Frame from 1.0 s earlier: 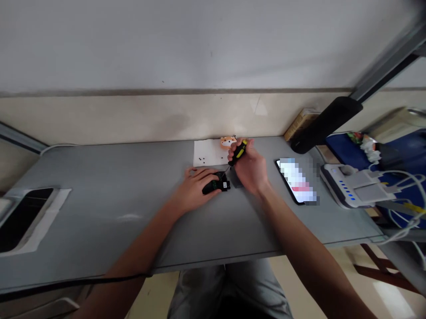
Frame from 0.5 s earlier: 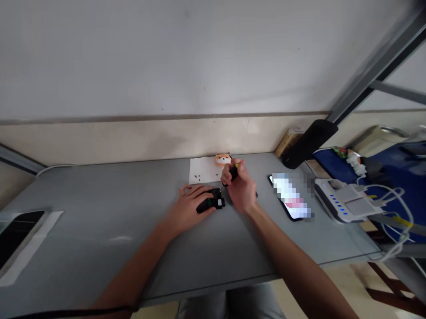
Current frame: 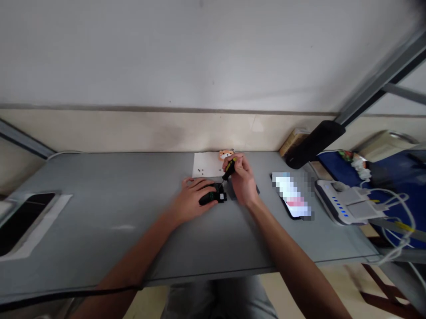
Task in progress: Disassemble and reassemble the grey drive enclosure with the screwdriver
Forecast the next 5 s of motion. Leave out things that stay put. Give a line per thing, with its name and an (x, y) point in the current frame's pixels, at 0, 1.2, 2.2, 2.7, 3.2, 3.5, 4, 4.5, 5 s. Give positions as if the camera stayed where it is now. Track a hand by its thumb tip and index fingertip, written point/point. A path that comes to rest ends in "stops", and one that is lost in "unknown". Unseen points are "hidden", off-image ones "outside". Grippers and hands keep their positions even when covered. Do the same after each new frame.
black and yellow screwdriver: (229, 171) (227, 172) (234, 167) (234, 167) (230, 166) (228, 170) (231, 168) (231, 169) (237, 168)
right hand: (239, 156)/(231, 164) (231, 156)/(231, 166) (245, 144)/(234, 161) (239, 152)/(235, 162) (240, 150)/(226, 156) (230, 159)/(231, 164) (240, 152)/(230, 160) (240, 155)/(232, 164) (247, 152)/(237, 162)

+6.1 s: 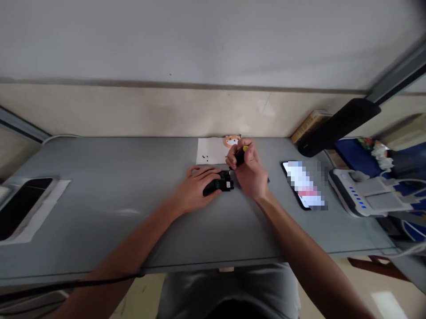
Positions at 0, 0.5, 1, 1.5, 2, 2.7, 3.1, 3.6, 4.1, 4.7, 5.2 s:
right hand: (250, 142)/(242, 152) (253, 139)/(243, 150) (252, 138)/(243, 151) (251, 139)/(241, 150) (252, 138)/(241, 150) (252, 140)/(241, 152) (252, 139)/(242, 152) (252, 138)/(243, 152) (254, 140)/(243, 151) (260, 139)/(246, 153) (260, 141)/(247, 153)

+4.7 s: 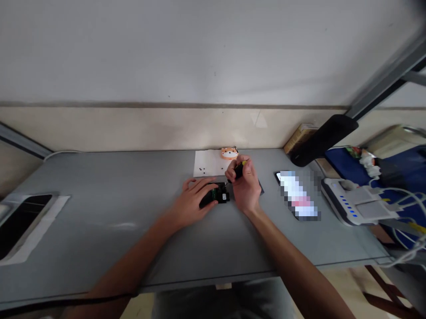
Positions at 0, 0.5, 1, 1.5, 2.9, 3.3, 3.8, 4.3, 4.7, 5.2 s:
black and yellow screwdriver: (238, 171) (238, 171) (242, 170) (245, 171) (250, 170) (248, 175) (245, 175) (242, 175) (241, 174) (238, 177)
green circuit board: (219, 193) (218, 194) (218, 193) (217, 193) (217, 191) (222, 192) (228, 209) stops
grey enclosure base tray: (212, 195) (212, 195) (212, 194) (212, 195) (213, 191) (214, 192) (210, 185) (208, 190) stops
tiny black screw: hidden hidden hidden (217, 192) (222, 168) stops
left hand: (214, 199)/(218, 188) (214, 199)/(218, 188) (213, 196)/(216, 189) (211, 194)/(212, 196) (221, 199)/(223, 182) (226, 200)/(230, 183) (235, 215)/(234, 196) (196, 177)/(197, 182) (194, 176)/(197, 180) (198, 179)/(201, 184)
right hand: (249, 158)/(238, 168) (249, 159)/(238, 168) (253, 156)/(243, 166) (261, 154)/(246, 166) (241, 171)/(240, 174) (240, 184)/(235, 173) (237, 181)/(234, 173) (232, 179)/(231, 175) stops

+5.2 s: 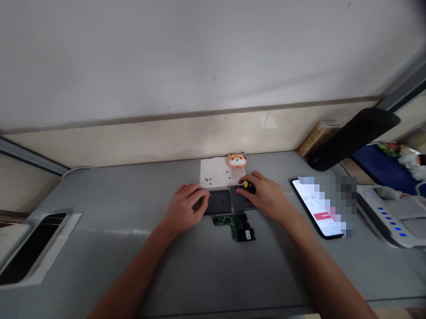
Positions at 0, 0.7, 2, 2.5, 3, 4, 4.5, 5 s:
left hand: (204, 192)/(208, 197) (203, 195)/(204, 202) (219, 210)/(226, 208) (201, 196)/(205, 202) (201, 196)/(204, 202) (195, 190)/(198, 186) (195, 193)/(199, 190) (193, 194)/(198, 188)

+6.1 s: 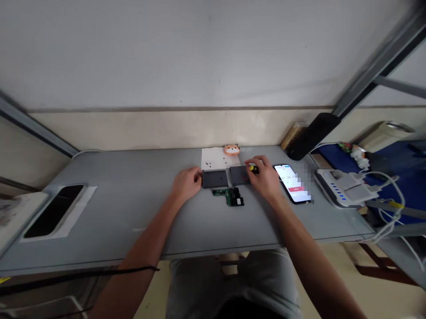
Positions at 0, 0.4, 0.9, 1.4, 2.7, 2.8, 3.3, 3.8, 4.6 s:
black and yellow screwdriver: (254, 168) (251, 202) (241, 202) (236, 167) (229, 180) (230, 180) (265, 154) (244, 158) (258, 152)
green circuit board: (231, 195) (231, 195) (229, 197) (225, 163) (217, 176) (217, 177) (223, 180) stops
grey enclosure cover: (242, 175) (242, 175) (242, 175) (242, 175) (242, 175) (242, 175) (242, 175) (241, 171) (244, 167)
left hand: (197, 176)/(201, 176) (195, 174)/(199, 172) (194, 173)/(199, 171) (196, 176)/(202, 174) (201, 175)/(204, 175) (201, 174)/(203, 175) (225, 184)/(230, 170) (219, 184)/(224, 170) (220, 183)/(223, 173)
right hand: (249, 164)/(245, 162) (241, 195)/(238, 192) (229, 209)/(227, 193) (226, 171)/(224, 164) (220, 186)/(219, 178) (222, 185)/(219, 177) (275, 140)/(260, 148) (241, 151)/(238, 159) (263, 142)/(256, 153)

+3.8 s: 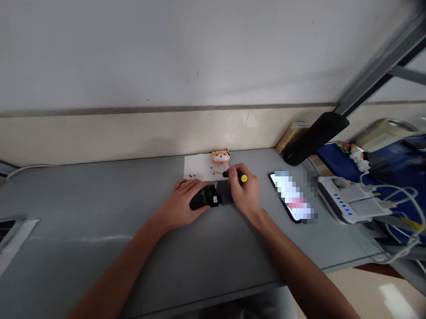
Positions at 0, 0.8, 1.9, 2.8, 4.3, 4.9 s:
black and yellow screwdriver: (234, 175) (252, 167) (237, 175) (244, 170) (241, 174) (243, 177)
left hand: (206, 204)/(211, 186) (206, 203)/(210, 190) (207, 205)/(209, 192) (206, 204)/(209, 193) (200, 191)/(203, 195) (204, 190)/(206, 195)
right hand: (230, 168)/(227, 175) (257, 155)/(249, 167) (232, 167)/(231, 175) (251, 156)/(241, 168) (245, 162)/(237, 174) (246, 163)/(239, 176)

